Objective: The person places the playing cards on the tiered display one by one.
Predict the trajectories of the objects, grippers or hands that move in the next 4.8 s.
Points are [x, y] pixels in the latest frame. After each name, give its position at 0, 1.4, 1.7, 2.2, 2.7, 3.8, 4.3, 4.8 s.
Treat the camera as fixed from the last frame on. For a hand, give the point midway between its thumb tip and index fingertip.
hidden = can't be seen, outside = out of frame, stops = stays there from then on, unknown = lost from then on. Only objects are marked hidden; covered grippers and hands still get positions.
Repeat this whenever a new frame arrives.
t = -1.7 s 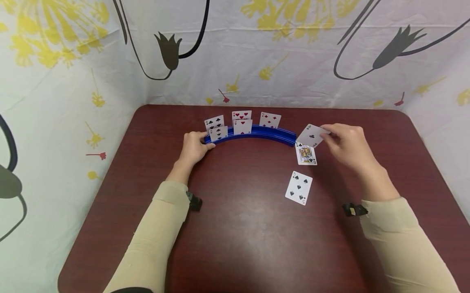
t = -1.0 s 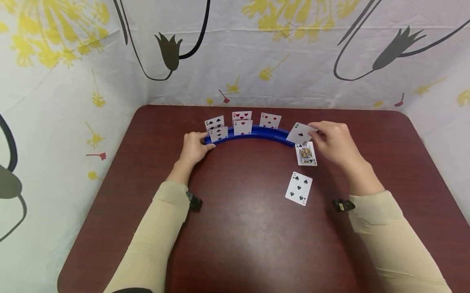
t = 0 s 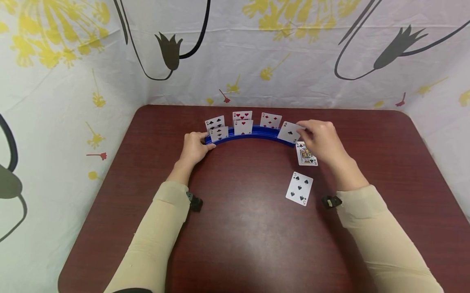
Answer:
ace of clubs playing card: [290, 133] [274, 129] [272, 130] stops
right hand: [302, 127] [285, 123] [282, 124] [278, 125] [282, 126] [306, 130] [311, 134] [310, 145]

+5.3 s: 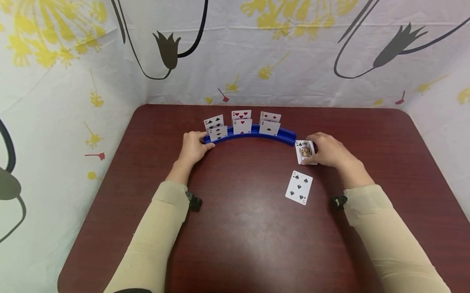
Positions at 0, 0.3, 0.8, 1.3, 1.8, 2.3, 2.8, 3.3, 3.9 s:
king of spades playing card: [305, 152] [305, 152] [308, 151] [310, 140] [311, 132] [311, 128] [306, 126] [300, 125] [293, 125]
right hand: [309, 150] [309, 151] [314, 144] [320, 132] [322, 125] [321, 122] [316, 119] [310, 119] [301, 119]

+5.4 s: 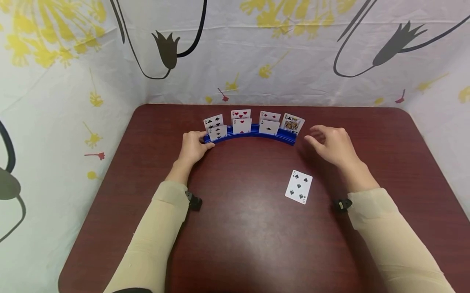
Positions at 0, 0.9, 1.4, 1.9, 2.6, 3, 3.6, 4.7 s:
five of spades playing card: [298, 186] [298, 186] [298, 186] [298, 186] [300, 185] [301, 185] [302, 163] [301, 135]
right hand: [313, 134] [311, 147] [309, 155] [306, 167] [306, 183] [306, 184] [309, 156] [309, 132]

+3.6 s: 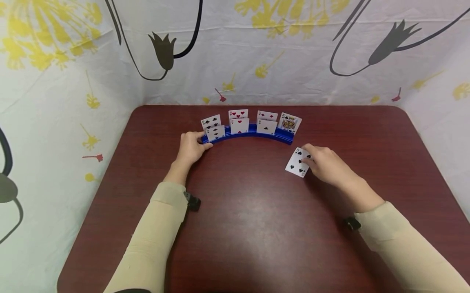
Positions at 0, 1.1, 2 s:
five of spades playing card: [300, 162] [298, 135] hidden
right hand: [306, 155] [306, 131] unknown

